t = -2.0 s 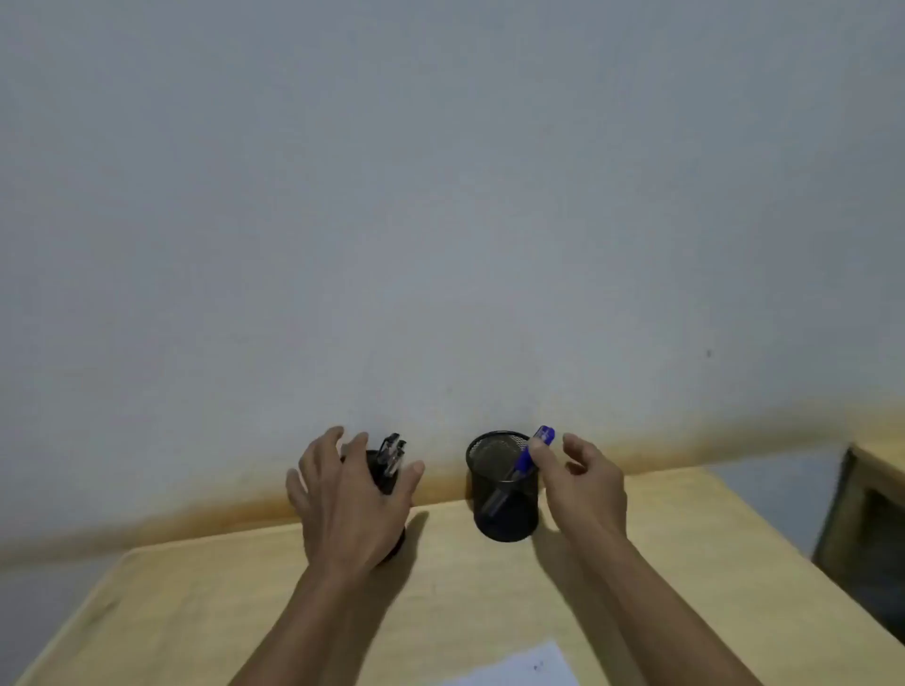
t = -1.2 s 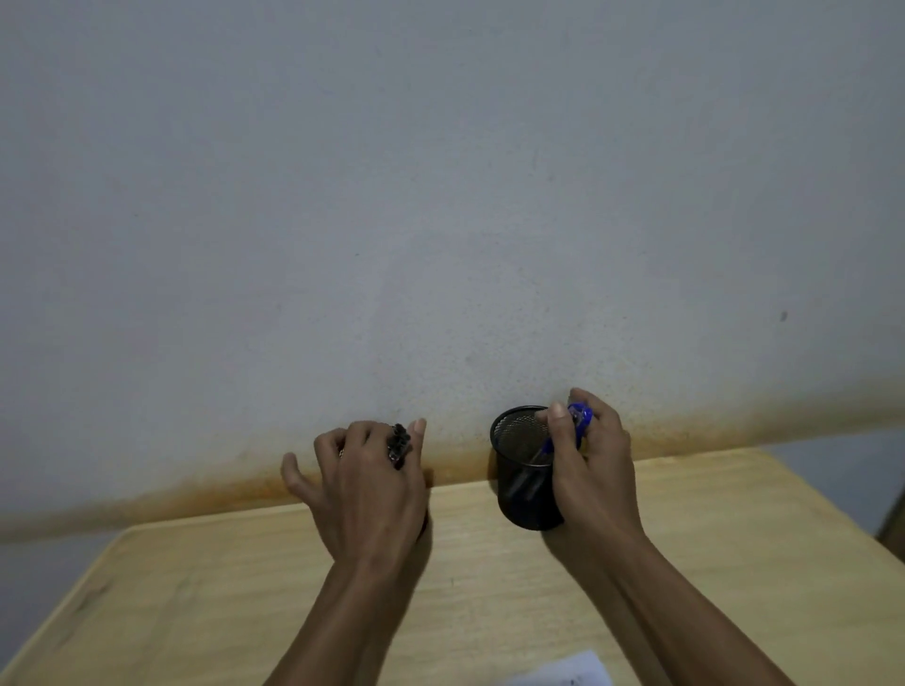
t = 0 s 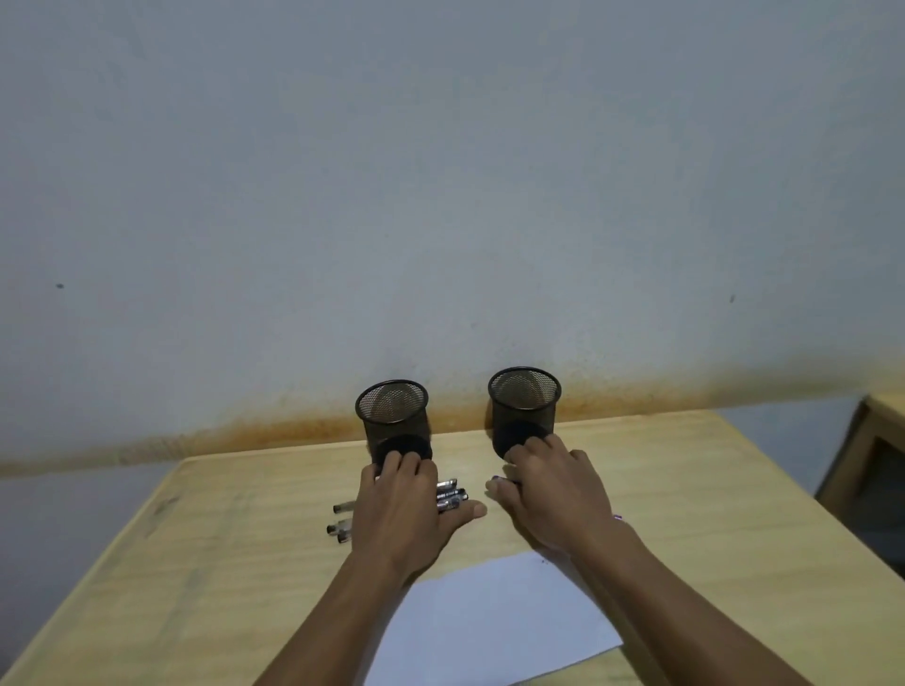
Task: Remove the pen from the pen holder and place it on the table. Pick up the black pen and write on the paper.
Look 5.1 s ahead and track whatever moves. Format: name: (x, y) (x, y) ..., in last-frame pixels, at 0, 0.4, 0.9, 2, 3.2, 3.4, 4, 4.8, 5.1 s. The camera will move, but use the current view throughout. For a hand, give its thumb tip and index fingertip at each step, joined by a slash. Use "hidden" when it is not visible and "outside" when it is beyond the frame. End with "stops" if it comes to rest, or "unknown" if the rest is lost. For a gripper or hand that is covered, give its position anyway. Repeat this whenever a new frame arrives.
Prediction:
pair of blue pens: (554, 498) (536, 522) stops
black gel pen: hidden (415, 509) (393, 532) (412, 486) (604, 458) (566, 488) (553, 503) (432, 579) (432, 586)
clear pen cap with black clip: hidden hidden hidden hidden (251, 564) (301, 551) (379, 529) (366, 529) (366, 529)
left hand: (489, 502)/(434, 483) (407, 503)/(374, 474) (328, 595)/(305, 582) (319, 589)/(304, 570) (242, 583)/(258, 589) (289, 561)/(295, 559) (372, 521)/(364, 533) outside/(353, 611) outside/(355, 615)
right hand: (493, 476)/(512, 467) (544, 479)/(550, 453) (419, 513)/(415, 499) (410, 501)/(405, 483) (574, 446)/(569, 465) (539, 473)/(533, 489) (526, 491)/(523, 504) (379, 606)/(383, 591) (380, 626)/(381, 608)

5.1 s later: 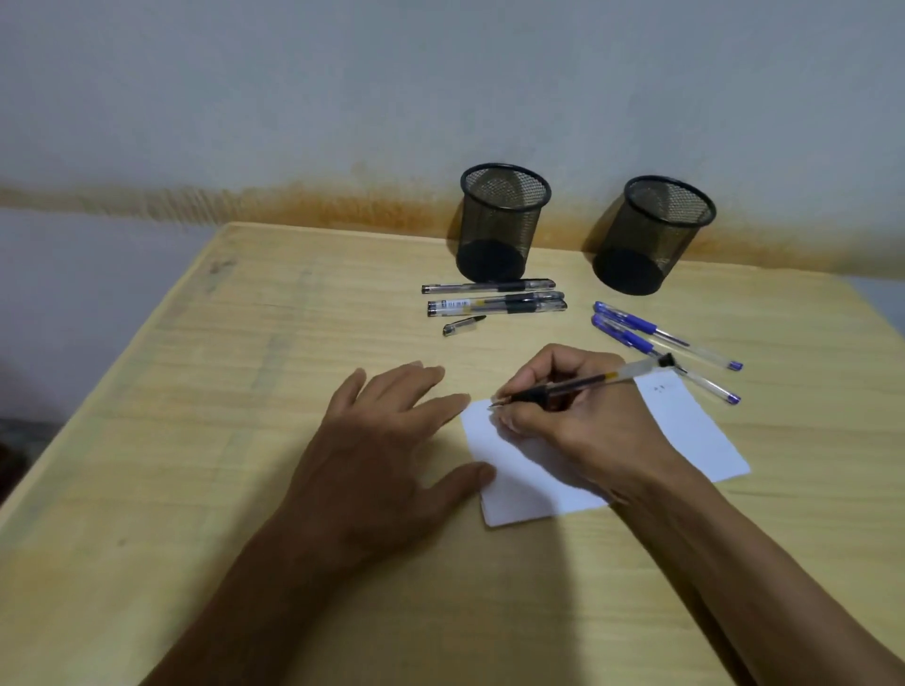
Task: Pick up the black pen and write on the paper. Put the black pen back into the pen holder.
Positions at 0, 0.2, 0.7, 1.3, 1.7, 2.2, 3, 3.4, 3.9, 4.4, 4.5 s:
black gel pen: (583, 383) (570, 386) (559, 389) (563, 386) (568, 387) (570, 390) (608, 370) (684, 355) (691, 333) (696, 323) (708, 322)
clear pen cap with black clip: (462, 325) (462, 325) (462, 325) (462, 325) (462, 325) (462, 325) (462, 325) (462, 325) (473, 321) (513, 355) (519, 364)
left hand: (482, 470)/(465, 401) (484, 469)/(464, 400) (489, 470)/(462, 396) (490, 468)/(462, 395) (490, 467)/(462, 393) (488, 467)/(460, 395) (489, 468)/(460, 393) (477, 375)/(455, 353) (460, 317)/(453, 324) (481, 357)/(513, 354) (488, 367)/(518, 363)
right hand: (501, 413)/(506, 397) (487, 407)/(499, 401) (478, 404)/(496, 405) (482, 402)/(501, 407) (484, 403)/(506, 408) (483, 401)/(507, 409) (519, 374)/(529, 369) (579, 329)/(601, 328) (605, 306)/(624, 298) (630, 313)/(623, 310) (640, 312)/(624, 316)

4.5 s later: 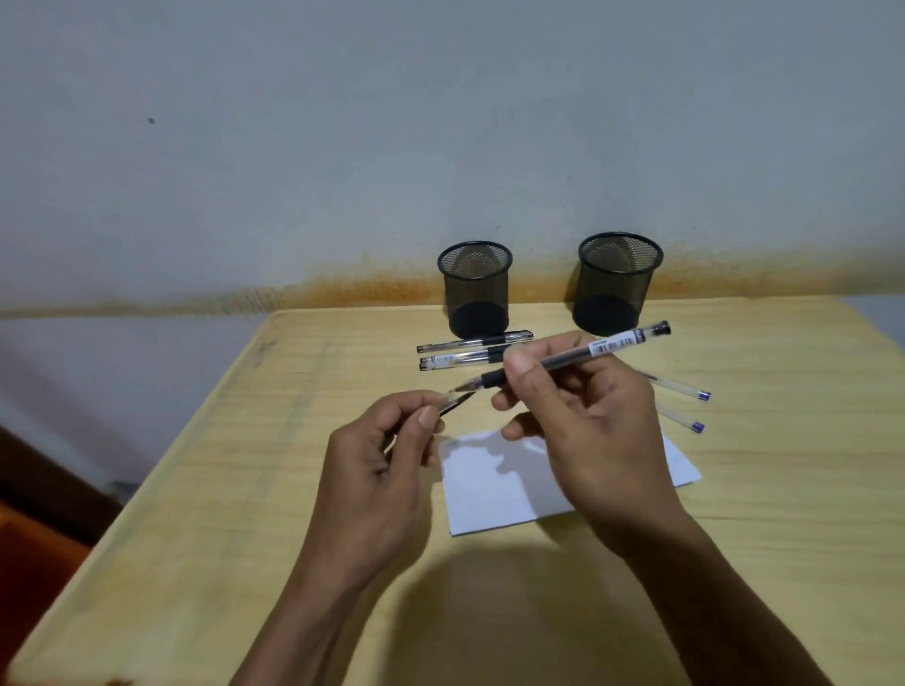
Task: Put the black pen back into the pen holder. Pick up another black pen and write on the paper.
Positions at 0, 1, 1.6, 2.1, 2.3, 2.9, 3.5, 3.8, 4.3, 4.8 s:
black gel pen: (561, 359) (539, 363) (524, 367) (542, 198) (503, 235) (499, 261) (491, 271) stops
black gel pen: hidden hidden hidden (491, 354) (491, 354) (491, 354) (477, 357) (477, 353) (571, 324) (597, 366)
clear pen cap with black clip: (451, 403) (475, 386) hidden hidden hidden hidden hidden hidden hidden hidden
left hand: (426, 408)/(448, 403) (458, 387)/(473, 380) (502, 357)/(505, 347) (479, 274)/(428, 248) (481, 266)/(432, 243) (477, 266)/(437, 240) (477, 267)/(437, 242) (460, 257)/(421, 235) (510, 383)/(501, 351) (520, 409)/(528, 403)
right hand: (515, 356)/(510, 359) (587, 350)/(627, 327) (522, 371)/(522, 362) (564, 162)/(562, 179) (516, 201)/(517, 221) (519, 232)/(523, 240) (489, 345)/(495, 341) (491, 350)/(500, 357) (538, 350)/(536, 352) (555, 370)/(549, 375)

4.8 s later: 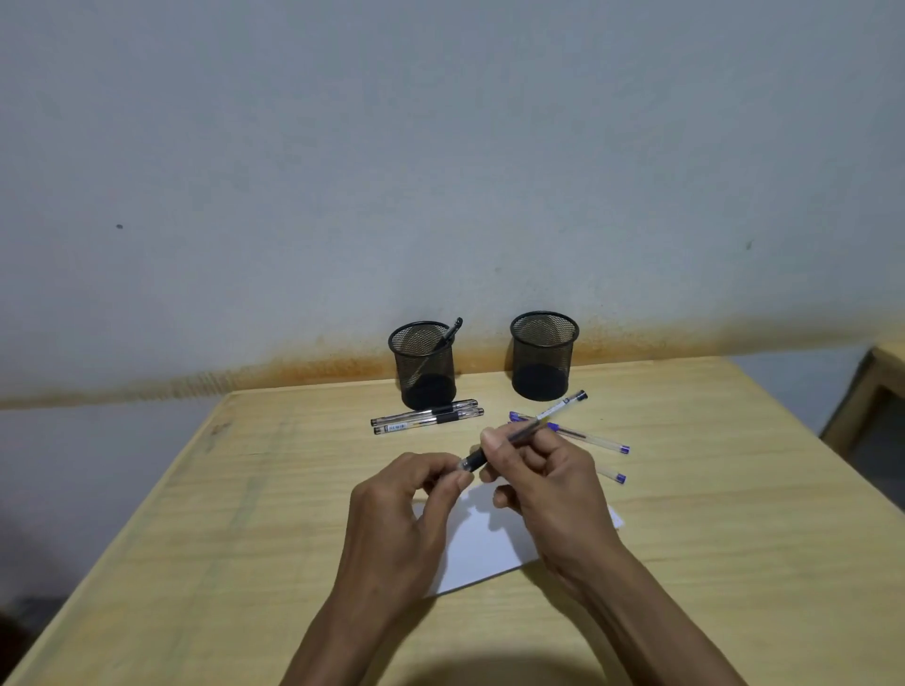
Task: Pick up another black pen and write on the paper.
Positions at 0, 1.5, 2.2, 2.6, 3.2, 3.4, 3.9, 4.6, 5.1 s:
black gel pen: (520, 433) (550, 435) (462, 461) (481, 489) (472, 486) (474, 487) (481, 482) stops
clear pen cap with black clip: (460, 470) (398, 447) stops
left hand: (459, 475)/(466, 470) (389, 433)/(385, 428) (413, 568)/(396, 517) (409, 571)/(397, 528) (411, 568)/(400, 523) stops
right hand: (487, 439)/(484, 443) (520, 438)/(516, 446) (418, 502)/(419, 487) (427, 512)/(443, 509) (415, 507)/(439, 508) (413, 510)/(442, 511) (425, 506)/(443, 507) (430, 506)/(445, 507) (433, 506)/(448, 506)

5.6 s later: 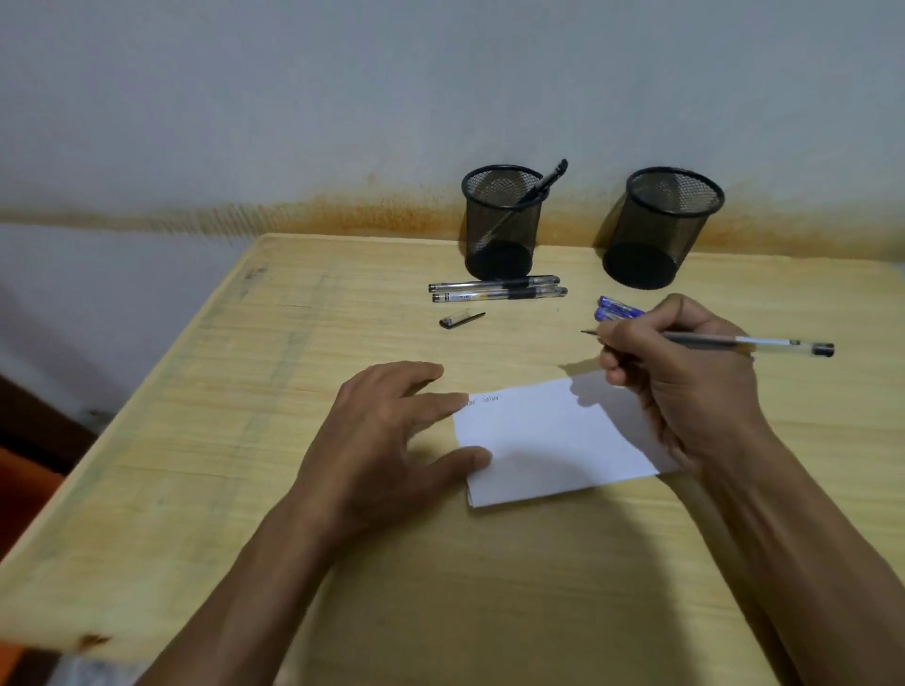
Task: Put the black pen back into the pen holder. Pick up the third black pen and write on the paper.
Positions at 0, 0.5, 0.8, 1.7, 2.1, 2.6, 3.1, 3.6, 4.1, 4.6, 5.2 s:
black gel pen: (708, 341) (710, 346) (701, 337) (629, 325) (648, 312) (543, 332) (652, 121) (550, 179) (535, 190) (527, 199) (527, 199)
black gel pen: (499, 294) (499, 294) (499, 294) (499, 294) (499, 294) (499, 294) (499, 294) (499, 294) (499, 294) (496, 295) (530, 263)
clear pen cap with black clip: (461, 320) (467, 317) (464, 324) (522, 365) (534, 342) hidden hidden hidden hidden hidden hidden
left hand: (484, 454)/(465, 395) (459, 302)/(459, 308) (467, 318)/(466, 323) (519, 373)/(533, 358) (532, 351)/(548, 334) (523, 332)/(538, 315) (509, 192)/(470, 169) (527, 187)/(478, 160) (530, 188)/(475, 160) (515, 191)/(448, 142) (474, 306)/(434, 256)
right hand: (600, 328)/(629, 338) (629, 322)/(642, 320) (641, 316)/(661, 297) (593, 321)/(585, 328) (616, 309)/(593, 317) (537, 340)/(531, 319) (662, 97)/(663, 112) (561, 153)/(565, 175) (554, 160)/(562, 168) (518, 273)/(516, 270) (526, 278)/(519, 261)

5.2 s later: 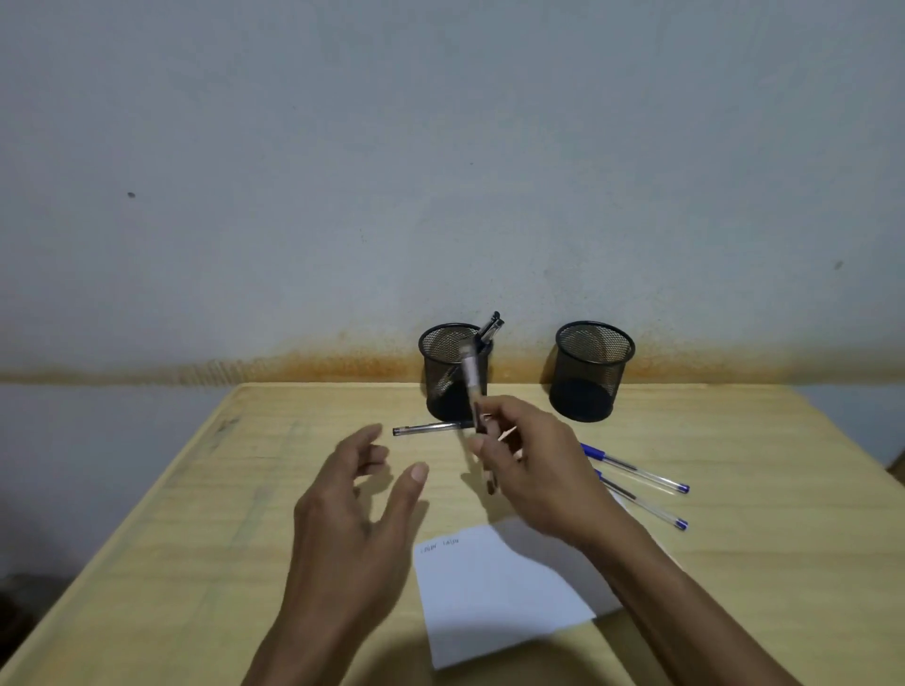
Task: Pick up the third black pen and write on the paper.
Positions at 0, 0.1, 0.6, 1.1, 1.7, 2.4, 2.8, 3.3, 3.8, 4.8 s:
black gel pen: (478, 413) (510, 424) (575, 459) (665, 429) (638, 459) (541, 505) (539, 516) (542, 515) stops
clear pen cap with black clip: hidden hidden (497, 506) (403, 472) (403, 472) (385, 477) stops
left hand: (423, 469)/(389, 421) (450, 497)/(432, 451) (507, 518)/(519, 517) (397, 478)/(390, 505) (421, 486)/(411, 468) (452, 606)/(437, 543) stops
right hand: (472, 432)/(465, 416) (480, 436)/(479, 429) (533, 459)/(526, 487) (624, 415)/(614, 448) (603, 449)/(588, 473) (483, 536)/(487, 521) (469, 529)/(486, 533) (472, 531)/(493, 537) (480, 529)/(494, 533) (482, 531)/(499, 535)

